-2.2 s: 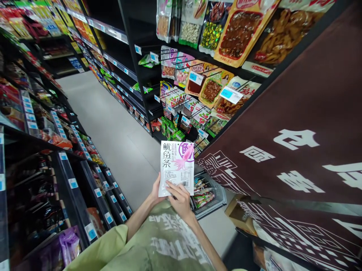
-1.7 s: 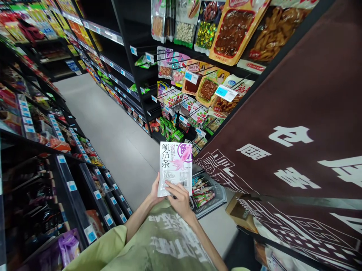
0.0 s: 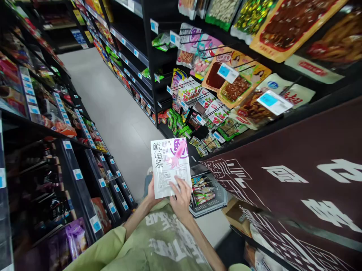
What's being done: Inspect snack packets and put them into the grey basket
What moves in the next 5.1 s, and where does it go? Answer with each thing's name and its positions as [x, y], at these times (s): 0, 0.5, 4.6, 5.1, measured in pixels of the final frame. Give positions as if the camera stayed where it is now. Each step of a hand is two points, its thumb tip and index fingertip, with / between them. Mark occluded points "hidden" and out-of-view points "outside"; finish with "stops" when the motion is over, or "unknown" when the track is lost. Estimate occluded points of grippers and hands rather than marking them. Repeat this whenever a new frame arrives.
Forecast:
white and purple squid strip packet: [171, 167] [149, 129] [176, 37] [176, 37]
left hand: [157, 174]/[169, 171] [133, 139]/[137, 134] unknown
right hand: [174, 192]/[168, 184] [153, 141]/[158, 138] [148, 86]/[148, 87] [153, 92]/[154, 93]

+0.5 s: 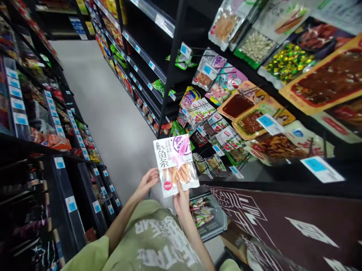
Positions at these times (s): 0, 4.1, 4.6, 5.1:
white and purple squid strip packet: [176, 165] [204, 60] stops
right hand: [180, 181]/[181, 173] [167, 104]/[166, 105] [174, 114]/[175, 115] unknown

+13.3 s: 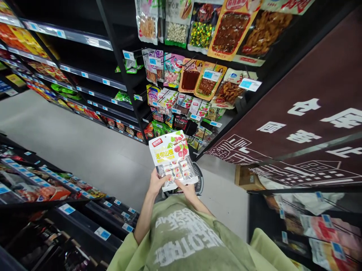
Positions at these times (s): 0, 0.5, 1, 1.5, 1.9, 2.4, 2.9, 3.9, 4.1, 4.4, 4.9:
white hawthorn snack packet with red fruit print: [173, 160] [183, 163] [185, 163] [186, 165] [184, 165] [185, 165] [185, 166] [186, 164] [185, 162] [183, 169] [180, 169]
left hand: [171, 176]/[165, 165] [179, 179]/[175, 168] [182, 180]/[177, 168] [183, 180]/[177, 168] [183, 181]/[177, 171] [183, 180]/[177, 171] [182, 180]/[177, 170] [182, 176]/[175, 165] [181, 174]/[172, 162] [168, 170]/[180, 168] [165, 170]/[175, 165]
right hand: [176, 181]/[178, 174] [186, 183]/[188, 174] [194, 182]/[196, 172] [190, 185]/[192, 174] [192, 184]/[195, 173] [192, 184]/[195, 174] [191, 184]/[195, 173] [186, 186]/[190, 178] [187, 186]/[187, 181] [189, 193]/[182, 189] [186, 193]/[178, 191]

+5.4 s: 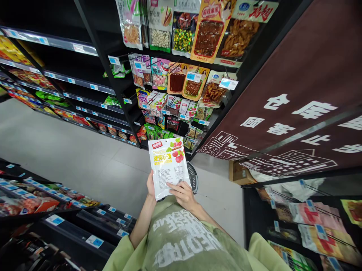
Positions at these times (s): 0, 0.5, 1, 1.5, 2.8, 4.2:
white hawthorn snack packet with red fruit print: [170, 167] [170, 168] [168, 167] [167, 167] [169, 154] [171, 162]
left hand: [154, 169]/[165, 163] [154, 169]/[166, 164] [153, 169]/[164, 163] [154, 168]/[163, 162] [153, 164]/[155, 163] [163, 161]/[164, 161]
right hand: [175, 191]/[167, 192] [175, 191]/[168, 192] [180, 189]/[172, 182] [180, 187]/[173, 176] [176, 162]/[174, 160] [175, 154]/[175, 155]

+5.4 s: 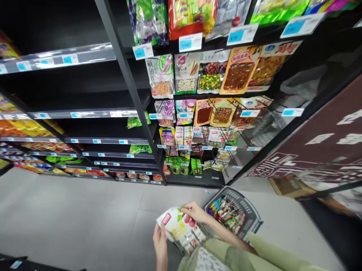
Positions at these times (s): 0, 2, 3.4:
white hawthorn snack packet with red fruit print: [181, 230] [184, 155] [185, 138]
left hand: [164, 222]/[164, 220] [167, 208]/[169, 208] [154, 196]/[154, 199]
right hand: [182, 209]/[182, 216] [188, 146]/[187, 148] [203, 192]/[204, 194]

